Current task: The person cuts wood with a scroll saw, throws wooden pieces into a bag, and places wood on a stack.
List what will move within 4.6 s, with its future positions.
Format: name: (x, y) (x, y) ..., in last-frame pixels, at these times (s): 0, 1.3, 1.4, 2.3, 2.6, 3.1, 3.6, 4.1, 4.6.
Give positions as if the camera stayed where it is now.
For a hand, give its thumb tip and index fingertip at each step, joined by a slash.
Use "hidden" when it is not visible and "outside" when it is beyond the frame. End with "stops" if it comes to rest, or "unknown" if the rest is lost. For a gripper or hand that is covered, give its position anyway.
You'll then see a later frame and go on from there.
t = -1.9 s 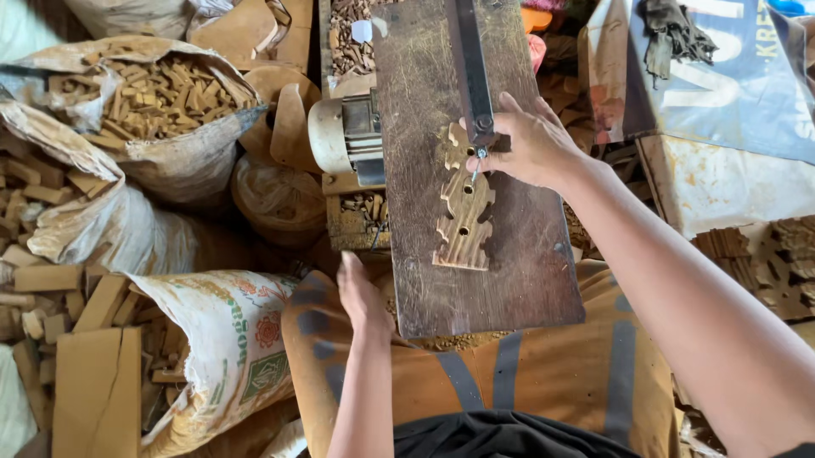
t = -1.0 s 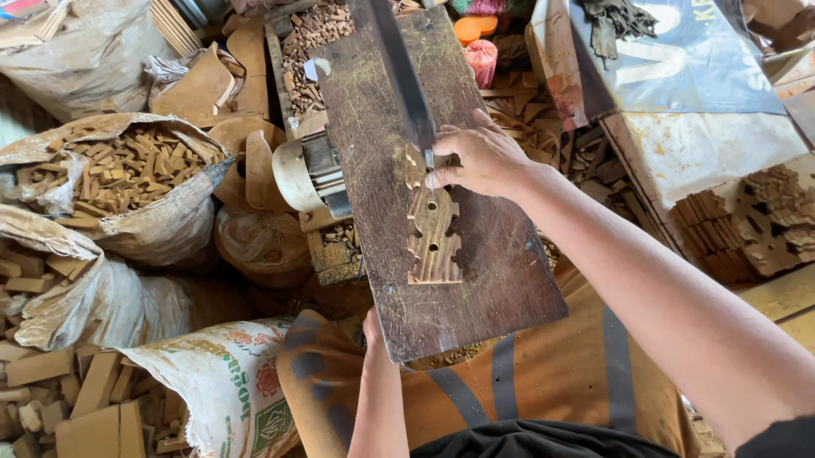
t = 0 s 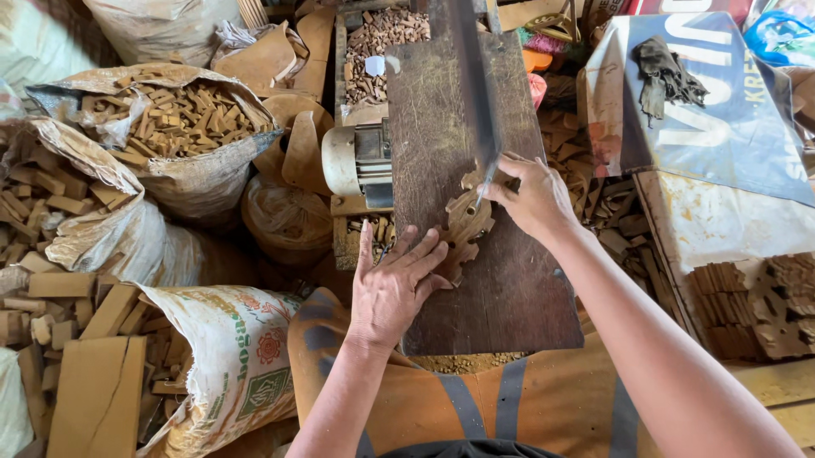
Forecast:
carved wooden block with holes: (465, 223) (471, 215) (471, 216) (469, 212) (468, 210) (470, 208) (467, 209) (462, 205) (457, 207)
left hand: (450, 282)/(446, 244) (481, 283)/(466, 257) (483, 284)/(467, 257) (491, 279)/(472, 253) (491, 279)/(472, 252) (497, 273)/(476, 249) (506, 270)/(480, 246) (507, 263)/(484, 246) (436, 188)/(435, 170)
right hand: (482, 185)/(493, 152) (457, 182)/(471, 171) (460, 182)/(469, 167) (452, 181)/(462, 161) (451, 182)/(458, 156) (456, 178)/(448, 142) (449, 181)/(435, 140) (492, 236)/(496, 235) (470, 274)/(487, 235)

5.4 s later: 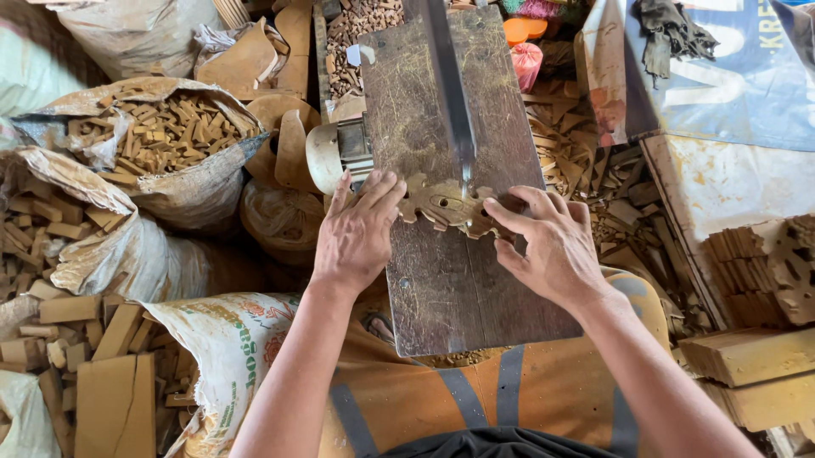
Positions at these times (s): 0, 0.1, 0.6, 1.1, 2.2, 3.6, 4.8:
left hand: (395, 206)/(403, 185) (392, 218)/(401, 197) (394, 256)/(402, 223) (418, 283)/(413, 265) (458, 290)/(451, 262) (481, 285)/(468, 259) (480, 276)/(467, 253)
right hand: (503, 246)/(487, 206) (511, 234)/(488, 200) (514, 211)/(481, 187) (506, 187)/(468, 180) (481, 164)/(441, 171) (471, 158)/(428, 173) (479, 158)/(430, 169)

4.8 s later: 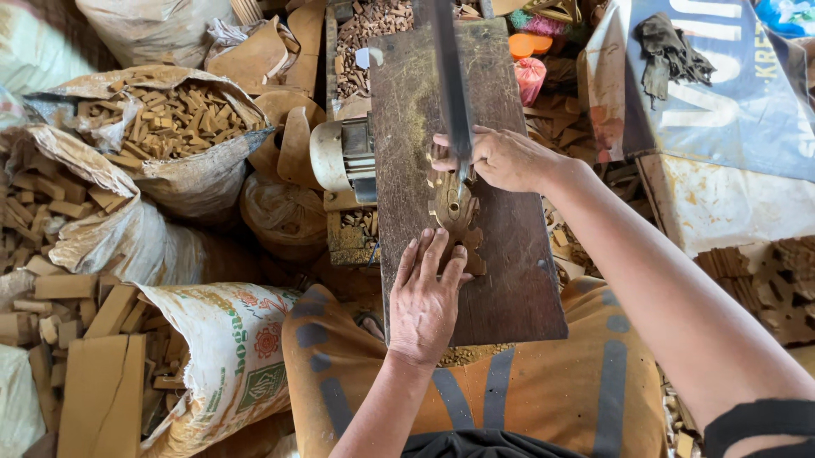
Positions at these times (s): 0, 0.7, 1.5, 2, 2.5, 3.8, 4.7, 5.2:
left hand: (472, 272)/(461, 249) (474, 271)/(461, 246) (475, 266)/(462, 242) (487, 264)/(469, 240) (497, 255)/(474, 236) (404, 197)/(402, 174) (396, 266)/(400, 235) (393, 266)/(406, 241)
right hand: (478, 158)/(430, 166) (469, 151)/(443, 163) (440, 170)/(440, 166) (433, 170)/(419, 158) (485, 168)/(471, 164) (479, 243)/(480, 204) (501, 211)/(475, 190) (500, 198)/(465, 184)

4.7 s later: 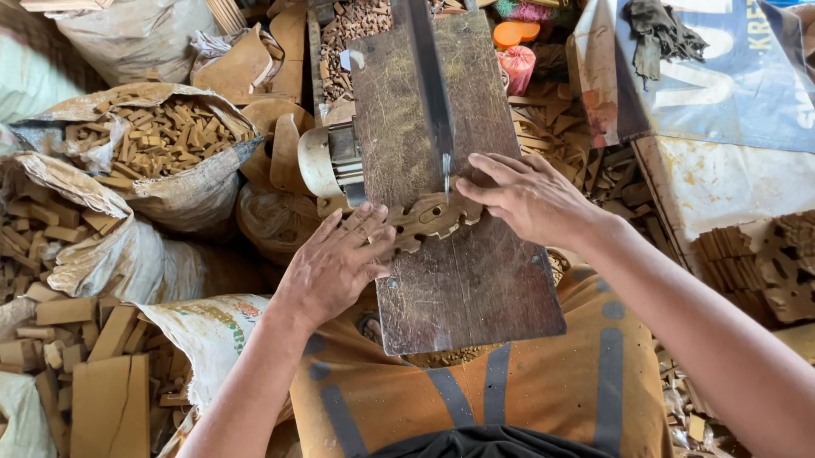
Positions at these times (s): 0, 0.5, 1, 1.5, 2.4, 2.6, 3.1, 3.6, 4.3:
left hand: (391, 272)/(393, 240) (388, 272)/(400, 245) (403, 281)/(407, 249) (433, 293)/(426, 262) (462, 287)/(444, 262) (463, 283)/(445, 258) (463, 280)/(445, 257) (463, 279)/(447, 255) (466, 274)/(447, 249)
right hand: (492, 211)/(465, 191) (490, 197)/(455, 185) (489, 184)/(461, 181) (475, 169)/(440, 178) (451, 162)/(415, 179) (455, 161)/(423, 178) (451, 158)/(416, 174) (444, 154)/(417, 174) (452, 152)/(419, 169)

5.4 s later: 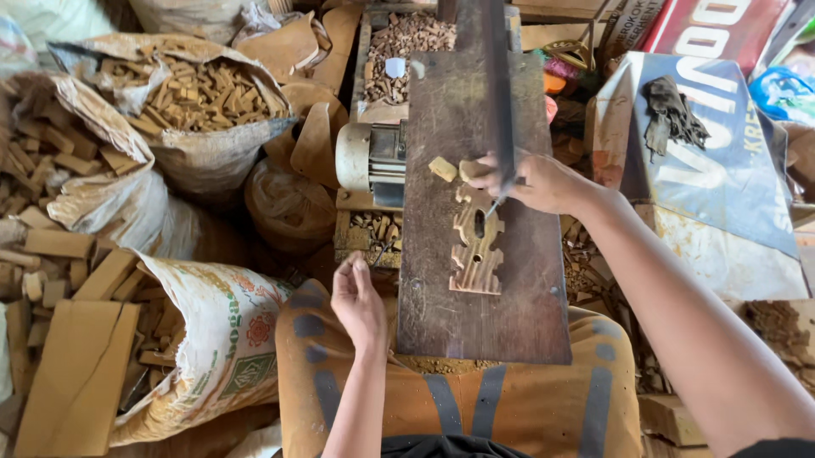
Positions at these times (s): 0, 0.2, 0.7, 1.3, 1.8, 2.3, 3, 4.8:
small wooden offcut: (442, 168) (438, 145) (438, 145) (438, 145) (438, 145) hidden hidden hidden
left hand: (359, 263)/(359, 256) (392, 304)/(395, 299) (357, 275)/(356, 273) (474, 290)/(471, 274) (461, 285)/(469, 274) (348, 251)/(356, 246) (390, 290)/(385, 278) (624, 154)/(582, 168)
right hand: (482, 191)/(465, 189) (490, 192)/(477, 188) (497, 193)/(481, 187) (500, 190)/(492, 190) (509, 183)/(511, 185) (506, 177)/(501, 185) (507, 177)/(508, 185) (560, 164)/(542, 146)

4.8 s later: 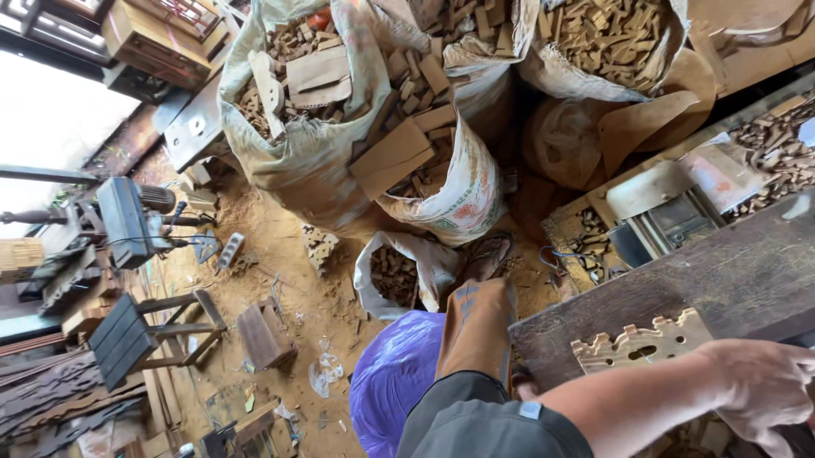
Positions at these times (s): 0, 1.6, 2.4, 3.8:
carved wooden block with holes: (641, 347) hidden hidden outside
left hand: outside/(760, 420) (762, 419)/(720, 391) (785, 431)/(759, 401) unknown

